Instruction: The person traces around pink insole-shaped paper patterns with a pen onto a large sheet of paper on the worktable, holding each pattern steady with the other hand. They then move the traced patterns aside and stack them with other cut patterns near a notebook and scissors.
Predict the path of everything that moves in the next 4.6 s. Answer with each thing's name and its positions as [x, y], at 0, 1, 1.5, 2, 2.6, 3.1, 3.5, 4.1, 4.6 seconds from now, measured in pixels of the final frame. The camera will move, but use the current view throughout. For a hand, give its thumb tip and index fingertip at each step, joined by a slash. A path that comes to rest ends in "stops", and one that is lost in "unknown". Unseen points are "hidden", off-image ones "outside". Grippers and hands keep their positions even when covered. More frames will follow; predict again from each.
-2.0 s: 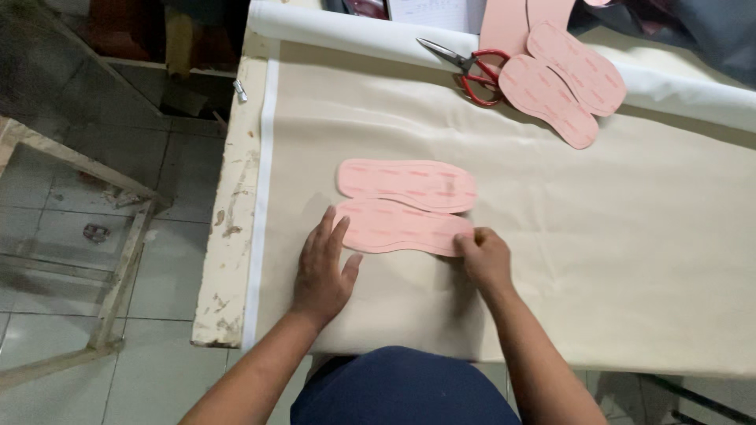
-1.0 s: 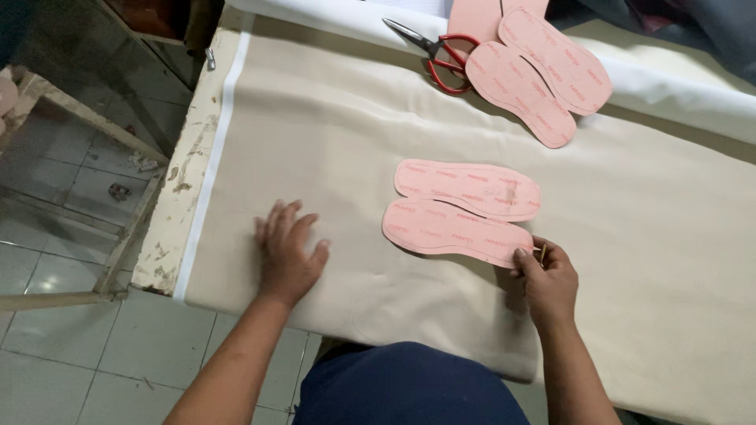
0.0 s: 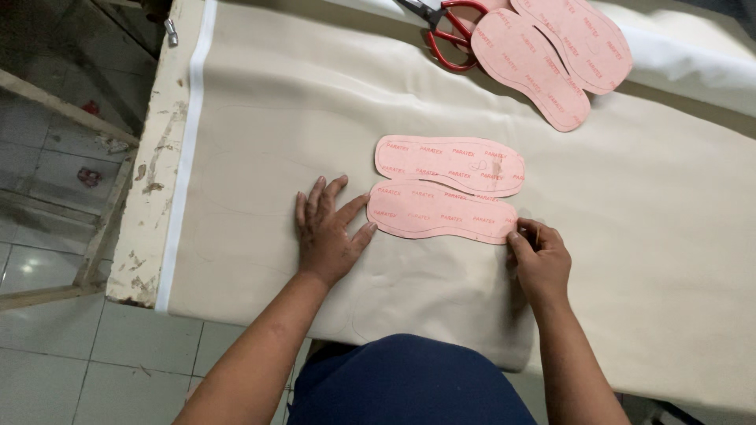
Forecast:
thin gold pen: [539, 235] [536, 239] [536, 237] [467, 224] [371, 207] [428, 198] [472, 191] [533, 181] [520, 209]
left hand: [374, 228]/[367, 199] [372, 229]/[366, 202] [373, 227]/[367, 203] [399, 232]/[411, 216] [427, 255]/[433, 230] [424, 228]/[426, 213] [410, 219]/[422, 209] [411, 234]/[468, 191] [417, 222]/[467, 192]
right hand: [513, 233]/[518, 224] [511, 237]/[517, 230] [511, 237]/[518, 229] [511, 237]/[519, 228] [375, 199]/[378, 200] [407, 179]/[409, 177] [398, 136]/[398, 134] [540, 178]/[541, 179] [527, 212]/[527, 210]

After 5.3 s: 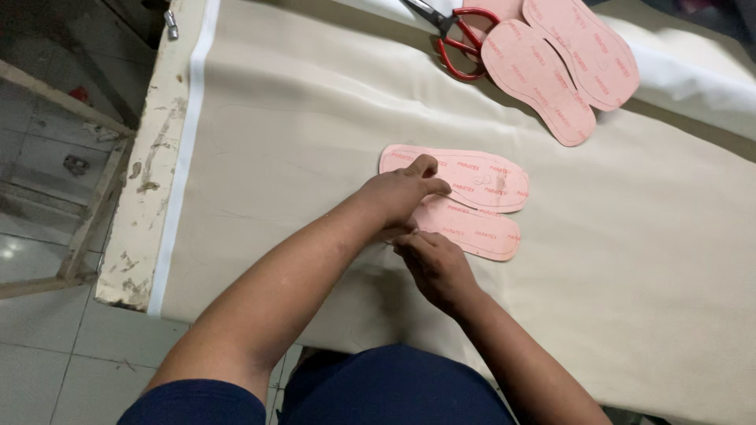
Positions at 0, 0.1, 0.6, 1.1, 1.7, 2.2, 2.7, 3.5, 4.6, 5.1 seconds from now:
pink joined insole-pair pattern: [450, 201] [450, 201] [450, 201] [450, 201] [450, 201] [450, 201] [496, 227] [666, 290] [585, 230] [586, 231]
thin gold pen: [393, 242] hidden hidden hidden [439, 188] [511, 212] [581, 272] [684, 361] [649, 275] hidden
left hand: [405, 232]/[445, 191] [407, 226]/[443, 190] [434, 256]/[440, 242] [433, 249]/[438, 232] [427, 248]/[441, 218] [419, 251]/[429, 222] [418, 256]/[413, 207] [409, 256]/[411, 216] [498, 261]/[497, 233] [497, 265]/[494, 239]
right hand: [403, 253]/[400, 245] [393, 248]/[390, 239] [398, 230]/[396, 226] [396, 186]/[397, 183] [449, 189]/[447, 186] [525, 208]/[515, 210] [537, 272]/[544, 275] [662, 345]/[665, 342] [625, 272]/[629, 259] [632, 277]/[634, 259]

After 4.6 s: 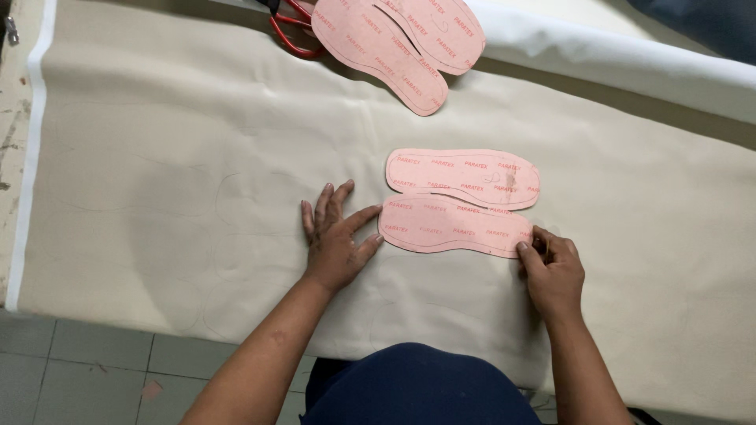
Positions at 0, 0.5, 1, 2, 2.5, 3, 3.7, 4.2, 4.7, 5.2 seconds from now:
thin gold pen: [548, 246] hidden hidden hidden [473, 210] [437, 192] [390, 169] [523, 152] [513, 212] [505, 258]
left hand: [381, 240]/[380, 212] [380, 245]/[378, 218] [379, 246]/[377, 219] [380, 244]/[379, 223] [446, 268]/[448, 235] [457, 279]/[463, 265] [442, 246]/[449, 235] [426, 248]/[468, 203] [427, 244]/[477, 216] [426, 231]/[466, 214]
right hand: [523, 245]/[531, 231] [527, 249]/[534, 230] [526, 252]/[534, 233] [524, 252]/[533, 234] [476, 226]/[473, 218] [400, 246]/[398, 243] [398, 173]/[399, 171] [529, 150]/[530, 150] [525, 213]/[526, 210] [511, 262]/[514, 257]

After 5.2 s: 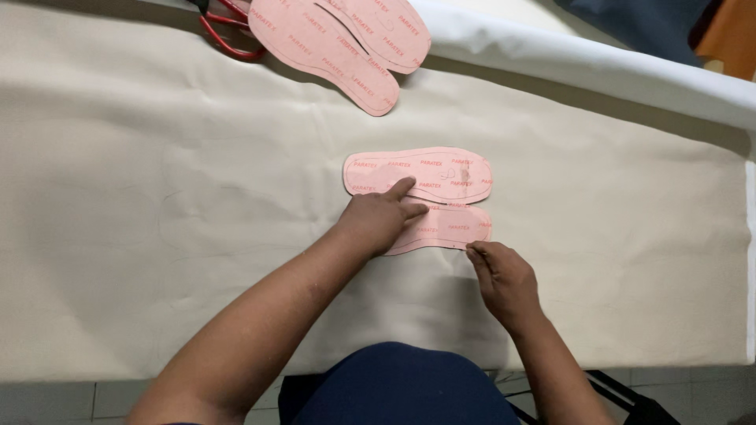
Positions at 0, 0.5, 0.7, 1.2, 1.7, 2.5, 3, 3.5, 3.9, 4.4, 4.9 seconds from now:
pink joined insole-pair pattern: [418, 201] [418, 201] [418, 201] [418, 201] [418, 201] [618, 228] [555, 207] stops
thin gold pen: [464, 248] [447, 227] [440, 218] [423, 197] [489, 215] [572, 230] [618, 238] [610, 236] [607, 237] [609, 245] hidden
left hand: [387, 229]/[423, 209] [377, 232]/[412, 189] [371, 242]/[403, 178] [371, 242]/[402, 176] [366, 242]/[398, 196] [366, 230]/[352, 200] [434, 241]/[431, 219] [472, 241]/[464, 216] [471, 242]/[465, 218] [472, 246]/[465, 223] [474, 252]/[468, 231]
right hand: [470, 251]/[472, 245] [366, 258]/[362, 251] [418, 232]/[417, 229] [416, 201]/[411, 196] [494, 211]/[485, 208] [635, 270]/[642, 274] [599, 241]/[605, 229] [591, 239]/[590, 228] [588, 242]/[589, 226] [592, 246]/[591, 230] [596, 249]/[594, 231]

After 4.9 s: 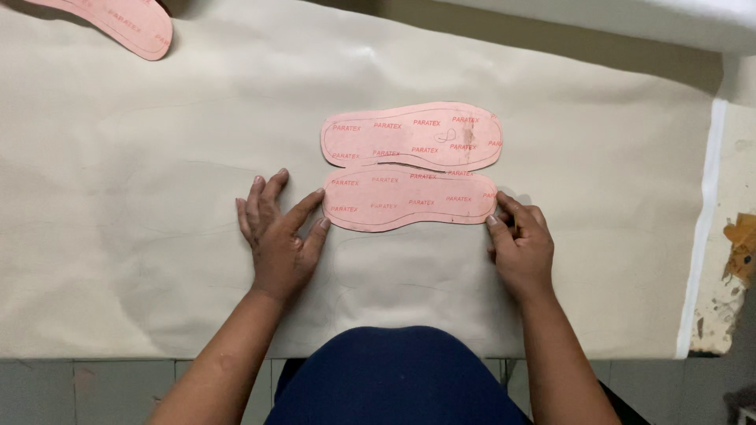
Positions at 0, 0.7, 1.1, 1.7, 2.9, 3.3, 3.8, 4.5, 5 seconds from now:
thin gold pen: hidden hidden hidden hidden [502, 204] hidden hidden [350, 130] [450, 92]
left hand: [328, 222]/[322, 197] [330, 224]/[324, 200] [330, 222]/[313, 202] [331, 222]/[327, 205] [398, 239]/[399, 218] [417, 255]/[420, 223] [432, 251]/[438, 237] [420, 239]/[425, 224] [416, 237]/[423, 205]
right hand: [492, 218]/[496, 196] [494, 220]/[499, 199] [495, 218]/[499, 197] [494, 218]/[500, 197] [486, 206]/[493, 187] [371, 216]/[369, 209] [363, 226]/[363, 224] [338, 140]/[343, 135] [453, 89]/[458, 85]

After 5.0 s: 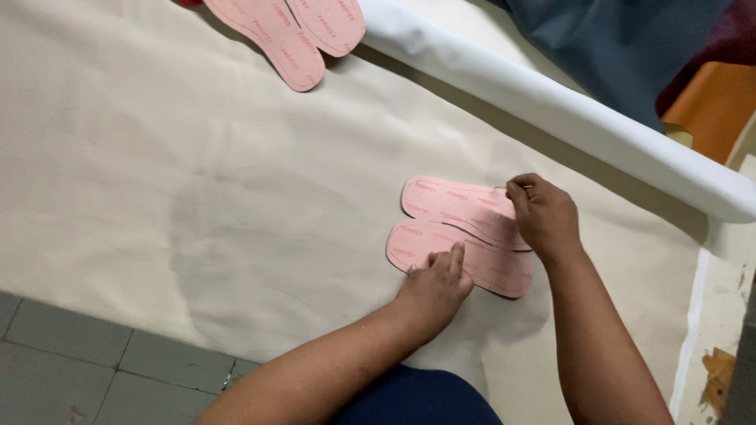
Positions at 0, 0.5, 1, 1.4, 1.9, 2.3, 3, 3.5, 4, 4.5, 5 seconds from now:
pink joined insole-pair pattern: [467, 235] [467, 235] [467, 235] [467, 235] [467, 235] [467, 235] [467, 235] [596, 280] [602, 279] [608, 282] [610, 282]
thin gold pen: [506, 188] [546, 250] [525, 297] [503, 293] [473, 287] [471, 234] [537, 275] [649, 326] [656, 326] [645, 329] hidden
left hand: [446, 298]/[458, 272] [441, 296]/[467, 267] [447, 278]/[460, 273] [454, 241]/[462, 239] [445, 256]/[455, 249] [439, 275]/[451, 257] [434, 273]/[446, 253] [418, 265]/[428, 235] [510, 294]/[511, 259] [515, 297]/[520, 270] [515, 299]/[521, 272]
right hand: [509, 187]/[512, 184] [536, 247]/[536, 248] [529, 299]/[530, 295] [436, 288]/[435, 279] [459, 277]/[457, 276] [469, 234]/[462, 229] [531, 276]/[526, 270] [621, 319]/[631, 319] [631, 319]/[641, 313] [622, 323]/[639, 307] [631, 325]/[637, 313]

